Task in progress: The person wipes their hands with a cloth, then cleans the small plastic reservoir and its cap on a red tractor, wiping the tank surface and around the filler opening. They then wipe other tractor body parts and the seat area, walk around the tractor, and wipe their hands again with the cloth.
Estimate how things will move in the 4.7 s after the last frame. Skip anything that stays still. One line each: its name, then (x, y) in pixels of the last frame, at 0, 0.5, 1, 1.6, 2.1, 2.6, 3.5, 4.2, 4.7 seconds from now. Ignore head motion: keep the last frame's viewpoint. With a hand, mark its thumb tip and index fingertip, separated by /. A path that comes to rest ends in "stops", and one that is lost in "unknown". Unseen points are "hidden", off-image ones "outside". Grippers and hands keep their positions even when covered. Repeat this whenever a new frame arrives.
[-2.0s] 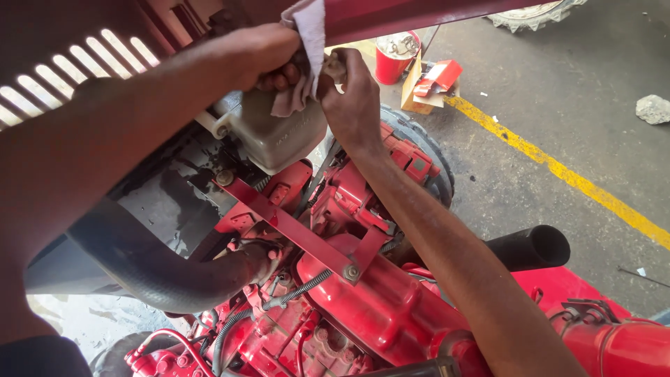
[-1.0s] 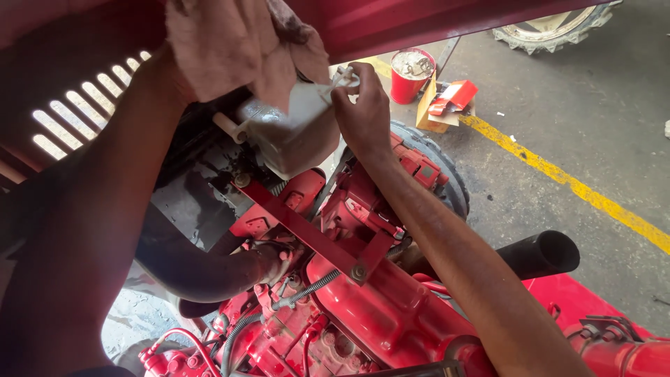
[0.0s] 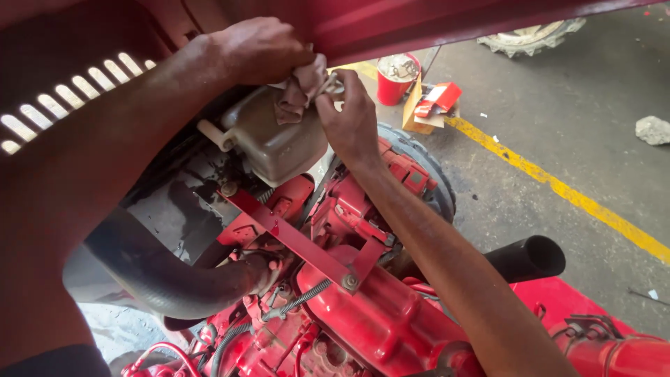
pale pink wiping cloth: (301, 88) (298, 54) (315, 75) (327, 72) (265, 28) (289, 67) (286, 130) (137, 57) (111, 46)
white plastic reservoir cap: (333, 85) (329, 82) hidden hidden (333, 62) (330, 58) (325, 62) (328, 59) (333, 59)
left hand: (299, 69)/(302, 65) (284, 60)/(273, 47) (313, 65)/(315, 45) (316, 62)/(320, 38) (290, 45)/(290, 41) (283, 63)/(273, 49) (277, 89)/(281, 100) (140, 51)/(133, 51) (121, 40)/(118, 41)
right hand: (322, 91)/(332, 77) (320, 87)/(329, 74) (310, 81)/(334, 43) (321, 80)/(331, 42) (326, 78)/(342, 43) (324, 72)/(339, 40) (328, 85)/(333, 49) (337, 68)/(337, 39) (190, 89)/(171, 53)

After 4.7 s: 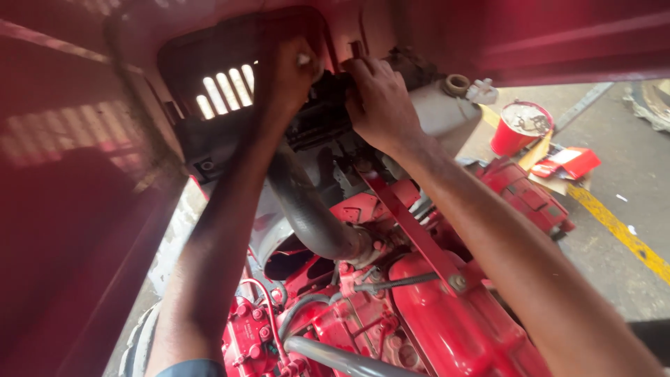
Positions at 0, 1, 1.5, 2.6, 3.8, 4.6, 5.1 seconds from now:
pale pink wiping cloth: (305, 61) (324, 73) (312, 62) hidden outside outside outside
left hand: (312, 57)/(310, 58) (327, 70)/(327, 66) (317, 64)/(312, 61) (291, 247)/(295, 241) outside outside outside
right hand: (353, 98)/(349, 69) (361, 80)/(352, 71) (364, 115)/(368, 82) (378, 187)/(379, 169) outside outside outside

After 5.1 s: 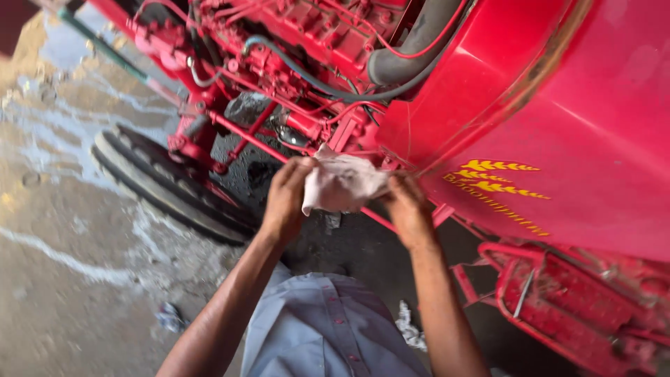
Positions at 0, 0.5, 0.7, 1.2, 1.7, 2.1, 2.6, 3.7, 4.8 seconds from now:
pale pink wiping cloth: (341, 182) (364, 206) (295, 238) (280, 244) (454, 326) (595, 345) outside outside (560, 267)
left hand: (305, 166)/(315, 168) (290, 238)/(322, 214) (265, 238)/(295, 214) (281, 252)/(293, 239) (441, 318)/(457, 297) (599, 329)/(589, 321) outside outside (605, 291)/(592, 276)
right hand: (396, 179)/(391, 178) (373, 182)/(360, 175) (301, 252)/(287, 235) (285, 246)/(281, 249) (476, 323)/(465, 301) (631, 336)/(622, 333) outside outside (576, 265)/(561, 255)

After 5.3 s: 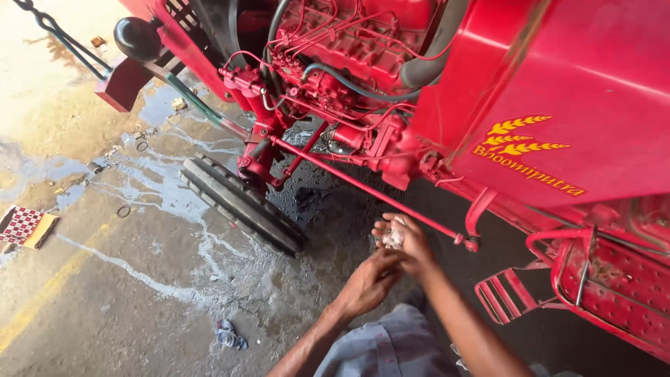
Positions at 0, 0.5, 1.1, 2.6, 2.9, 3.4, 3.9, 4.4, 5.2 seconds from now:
pale pink wiping cloth: (394, 236) (329, 242) (230, 241) outside outside outside outside outside outside
left hand: (398, 277)/(409, 260) (315, 220)/(336, 208) (216, 260)/(227, 231) outside outside outside outside outside outside
right hand: (396, 220)/(385, 215) (324, 231)/(312, 214) (217, 230)/(197, 221) outside outside outside outside outside outside

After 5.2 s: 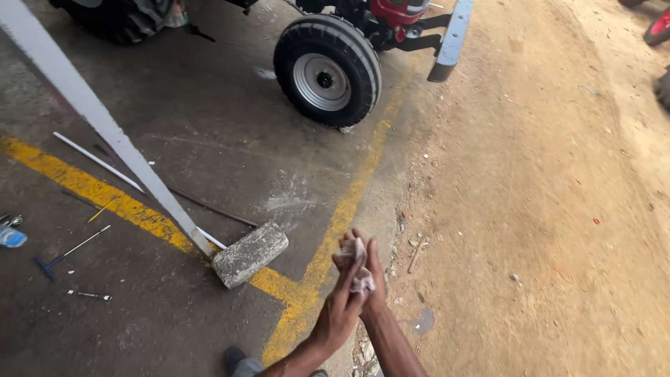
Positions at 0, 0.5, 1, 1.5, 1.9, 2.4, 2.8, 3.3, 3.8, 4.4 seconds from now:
pale pink wiping cloth: (356, 266) (219, 191) (138, 205) (35, 236) outside outside outside outside outside outside
left hand: (363, 285)/(359, 256) (203, 193)/(204, 179) (121, 204)/(126, 197) outside/(27, 235) outside outside outside outside outside outside
right hand: (376, 241)/(354, 229) (278, 146)/(240, 149) (167, 154)/(136, 174) (62, 169)/(47, 193) outside outside outside outside outside outside

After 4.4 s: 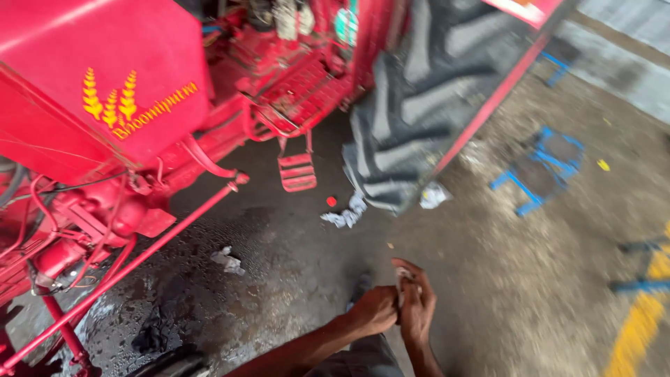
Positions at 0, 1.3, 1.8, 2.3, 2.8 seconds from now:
pale pink wiping cloth: (402, 283) (225, 109) (242, 75) (281, 8) (294, 32)
left hand: (400, 308)/(395, 311) (209, 91)/(230, 86) (259, 81)/(256, 72) (264, 24)/(271, 33) outside
right hand: (408, 280)/(399, 265) (230, 101)/(218, 81) (240, 53)/(235, 54) (280, 5)/(272, 5) (292, 20)/(291, 25)

